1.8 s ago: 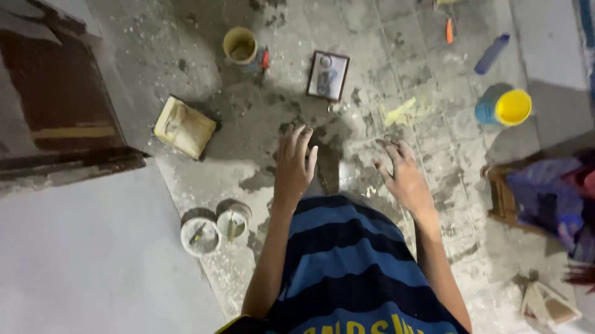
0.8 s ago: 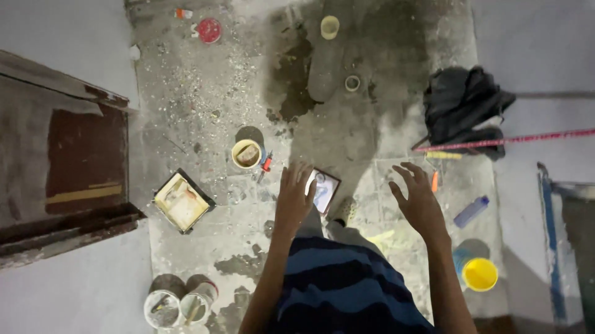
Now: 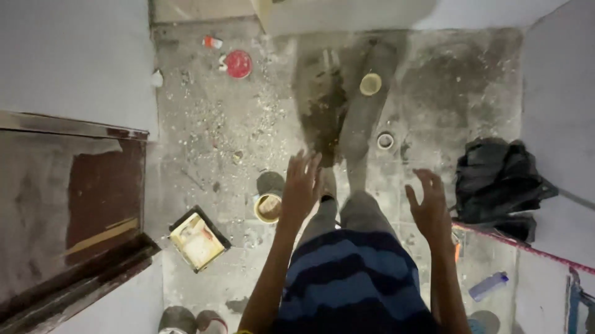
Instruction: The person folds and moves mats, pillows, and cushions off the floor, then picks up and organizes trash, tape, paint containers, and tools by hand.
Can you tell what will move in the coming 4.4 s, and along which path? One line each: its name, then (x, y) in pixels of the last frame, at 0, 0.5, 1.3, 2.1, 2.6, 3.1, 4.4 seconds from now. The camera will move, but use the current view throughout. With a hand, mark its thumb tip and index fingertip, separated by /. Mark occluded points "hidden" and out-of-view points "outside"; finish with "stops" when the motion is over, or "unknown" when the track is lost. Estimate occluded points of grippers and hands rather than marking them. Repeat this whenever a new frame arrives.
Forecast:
crumpled white tape scrap: (222, 63) (222, 63) (222, 63) (222, 63) (222, 63) (232, 67) (134, 25)
left hand: (322, 173)/(318, 156) (273, 82)/(267, 70) (170, 18)/(159, 12) (218, 71)/(208, 67) (234, 83)/(228, 81) (241, 81)/(239, 85) (166, 52)/(158, 56)
right hand: (406, 190)/(414, 174) (351, 74)/(354, 56) outside (228, 52)/(224, 48) (230, 74)/(223, 64) (241, 70)/(238, 64) (151, 26)/(145, 26)

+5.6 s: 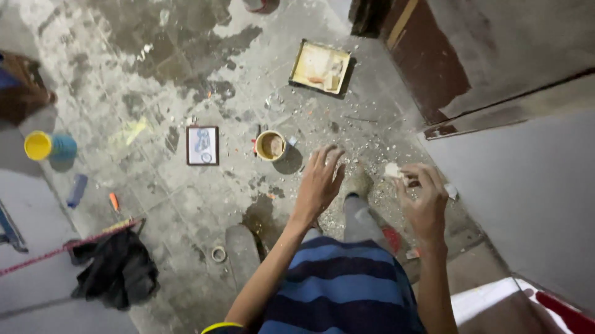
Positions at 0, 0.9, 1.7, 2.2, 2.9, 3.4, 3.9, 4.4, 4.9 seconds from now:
crumpled white tape scrap: (393, 172) outside outside outside outside outside outside outside hidden
left hand: (344, 167)/(342, 150) (293, 40)/(281, 25) outside outside outside outside outside outside outside
right hand: (399, 181)/(403, 170) (345, 6)/outside outside outside outside outside outside outside outside

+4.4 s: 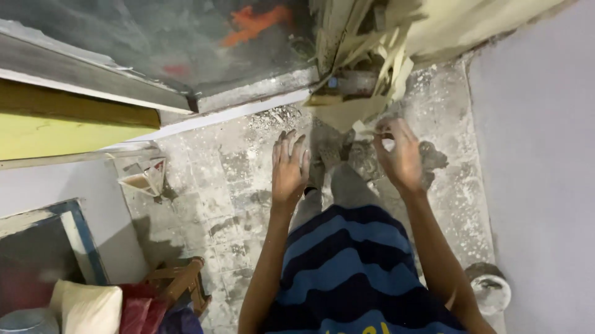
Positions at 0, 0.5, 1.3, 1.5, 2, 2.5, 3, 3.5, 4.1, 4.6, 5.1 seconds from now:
left hand: (307, 150)/(303, 135) (312, 125)/(302, 114) (297, 156)/(284, 148) (277, 183)/(264, 177) (217, 295)/(201, 295) outside outside outside outside outside outside
right hand: (375, 134)/(381, 126) (340, 101)/(337, 92) (331, 121)/(327, 100) (311, 146)/(301, 125) (238, 238)/(219, 229) outside outside outside outside outside outside

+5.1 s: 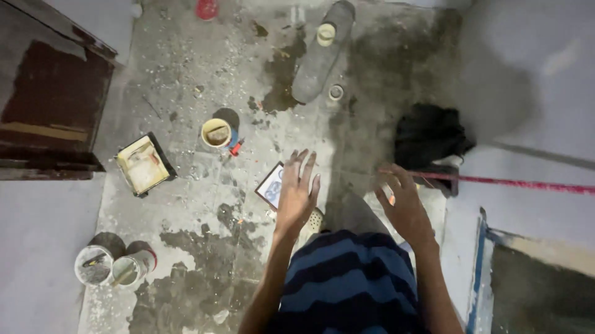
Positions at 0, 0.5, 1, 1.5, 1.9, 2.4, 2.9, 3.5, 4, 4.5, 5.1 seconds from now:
small yellow scrap: hidden hidden (199, 89) (199, 89) (199, 89) (199, 89) (199, 89) (204, 86) (179, 58) outside outside
left hand: (317, 178)/(313, 153) (300, 67)/(289, 43) (241, 23)/(230, 7) outside outside (140, 40)/(121, 39) (199, 93)/(187, 96) (211, 99)/(201, 102) (191, 81)/(181, 86) (143, 27)/(127, 35) (139, 7)/(121, 21)
right hand: (377, 190)/(382, 175) (356, 51)/(358, 39) outside outside outside outside (200, 78)/(193, 79) (208, 87)/(205, 85) (182, 57)/(185, 59) (121, 1)/(122, 2) outside

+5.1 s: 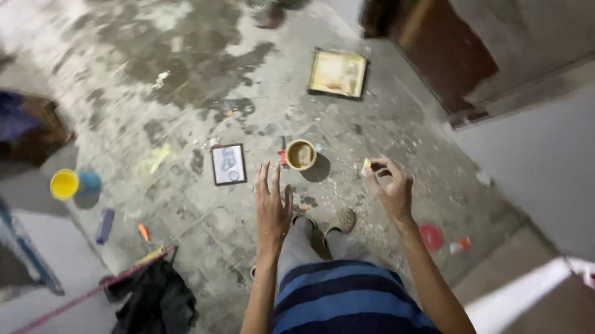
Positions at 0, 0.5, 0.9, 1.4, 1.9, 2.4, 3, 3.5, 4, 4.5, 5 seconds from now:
small yellow scrap: (367, 164) (226, 141) (164, 103) (69, 46) outside outside outside outside outside hidden hidden
left hand: (289, 189)/(276, 164) (182, 201)/(159, 183) (139, 173)/(114, 158) (60, 116)/(33, 103) outside outside outside outside outside outside outside
right hand: (367, 169)/(371, 161) (231, 146)/(230, 137) (167, 108)/(166, 98) (73, 51)/(65, 38) outside outside outside outside outside outside outside

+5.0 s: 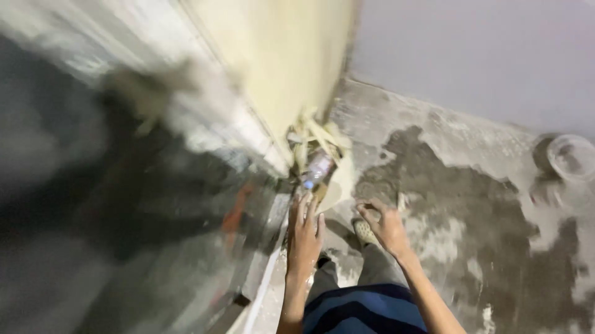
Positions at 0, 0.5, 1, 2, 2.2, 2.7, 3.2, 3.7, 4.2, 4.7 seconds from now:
left hand: (321, 215)/(315, 197) (444, 282)/(459, 261) outside outside outside outside outside outside outside outside
right hand: (362, 210)/(362, 202) outside/(526, 326) outside outside outside outside outside outside outside outside

